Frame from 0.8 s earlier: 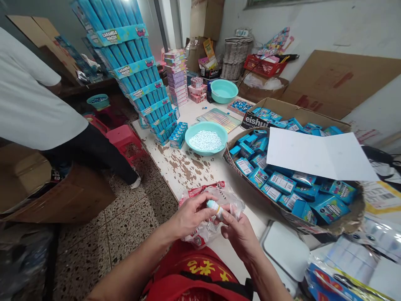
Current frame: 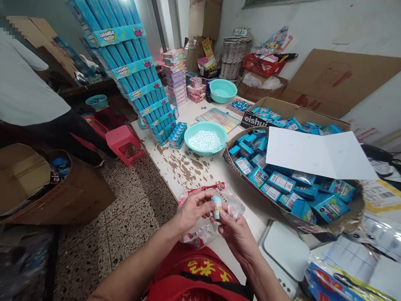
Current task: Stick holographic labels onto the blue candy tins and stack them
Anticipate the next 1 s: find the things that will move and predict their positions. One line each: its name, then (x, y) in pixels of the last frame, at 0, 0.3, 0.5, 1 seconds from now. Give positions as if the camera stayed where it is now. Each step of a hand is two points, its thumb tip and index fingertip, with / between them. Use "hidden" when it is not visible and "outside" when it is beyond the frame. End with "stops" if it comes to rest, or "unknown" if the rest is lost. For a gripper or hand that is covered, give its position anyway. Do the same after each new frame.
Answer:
translucent plastic bag with red print: (208, 217) (208, 218) (210, 218) (213, 209)
small candy bottle with light blue cap: (216, 207) (217, 206) (201, 193) hidden
left hand: (219, 204)/(219, 198) (222, 209)/(220, 202) (207, 200)/(205, 194) (202, 212)/(206, 208)
right hand: (220, 210)/(214, 203) (220, 210)/(215, 203) (228, 208)/(227, 214) (247, 204)/(252, 220)

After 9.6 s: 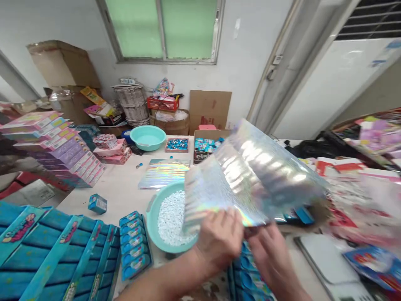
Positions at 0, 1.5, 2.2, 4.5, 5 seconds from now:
holographic label sheet: (251, 180) hidden hidden outside outside
stack of blue candy tins: (249, 278) (249, 278) (249, 278) (252, 295) (250, 286)
left hand: (236, 225)/(239, 213) outside outside outside unknown
right hand: (256, 221)/(250, 209) outside outside outside unknown

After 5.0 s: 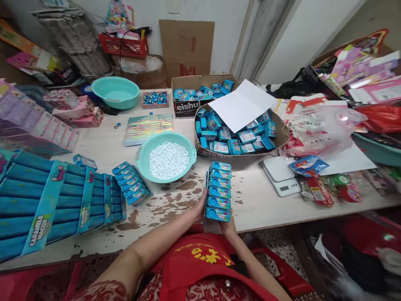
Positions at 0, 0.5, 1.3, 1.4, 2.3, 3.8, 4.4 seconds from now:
holographic label sheet: (195, 227) (195, 227) (182, 230) (182, 230) (181, 225) (195, 234) (190, 233)
small holographic label: hidden hidden hidden hidden (198, 219) (220, 209) (221, 210)

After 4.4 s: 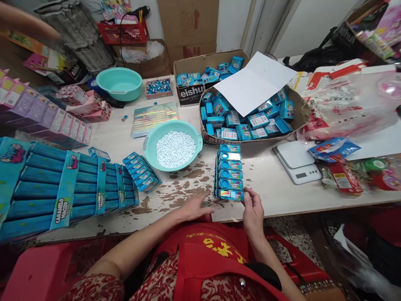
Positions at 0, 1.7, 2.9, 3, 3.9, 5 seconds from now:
holographic label sheet: (197, 218) (185, 220) (183, 216) (183, 214) (196, 220) (192, 221)
small holographic label: hidden hidden (200, 203) (200, 203) (224, 186) (228, 184)
left hand: (215, 212)/(211, 194) (192, 206)/(191, 210) (193, 202)/(194, 205) (193, 202)/(194, 205) (221, 184)/(220, 181) (229, 201)/(222, 181)
right hand: (247, 195)/(245, 191) (210, 214)/(205, 206) (202, 207)/(200, 209) (202, 209)/(201, 212) (233, 185)/(232, 186) (234, 180)/(242, 179)

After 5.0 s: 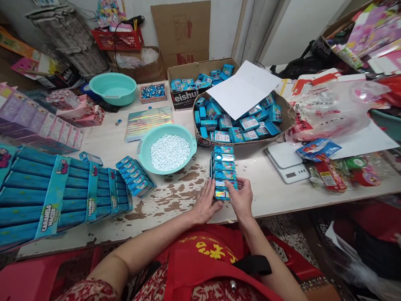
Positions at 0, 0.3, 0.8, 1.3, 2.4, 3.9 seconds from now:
holographic label sheet: (186, 222) (185, 223) (177, 222) (177, 217) (190, 220) (190, 220)
small holographic label: hidden hidden hidden (193, 207) (200, 206) (224, 174)
left hand: (222, 200)/(215, 181) (196, 211)/(195, 198) (185, 211)/(183, 216) (184, 206)/(184, 211) (189, 196)/(194, 192) (226, 188)/(218, 170)
right hand: (226, 180)/(234, 179) (228, 196)/(231, 188) (194, 216)/(187, 209) (194, 214)/(194, 215) (202, 205)/(202, 210) (228, 172)/(237, 170)

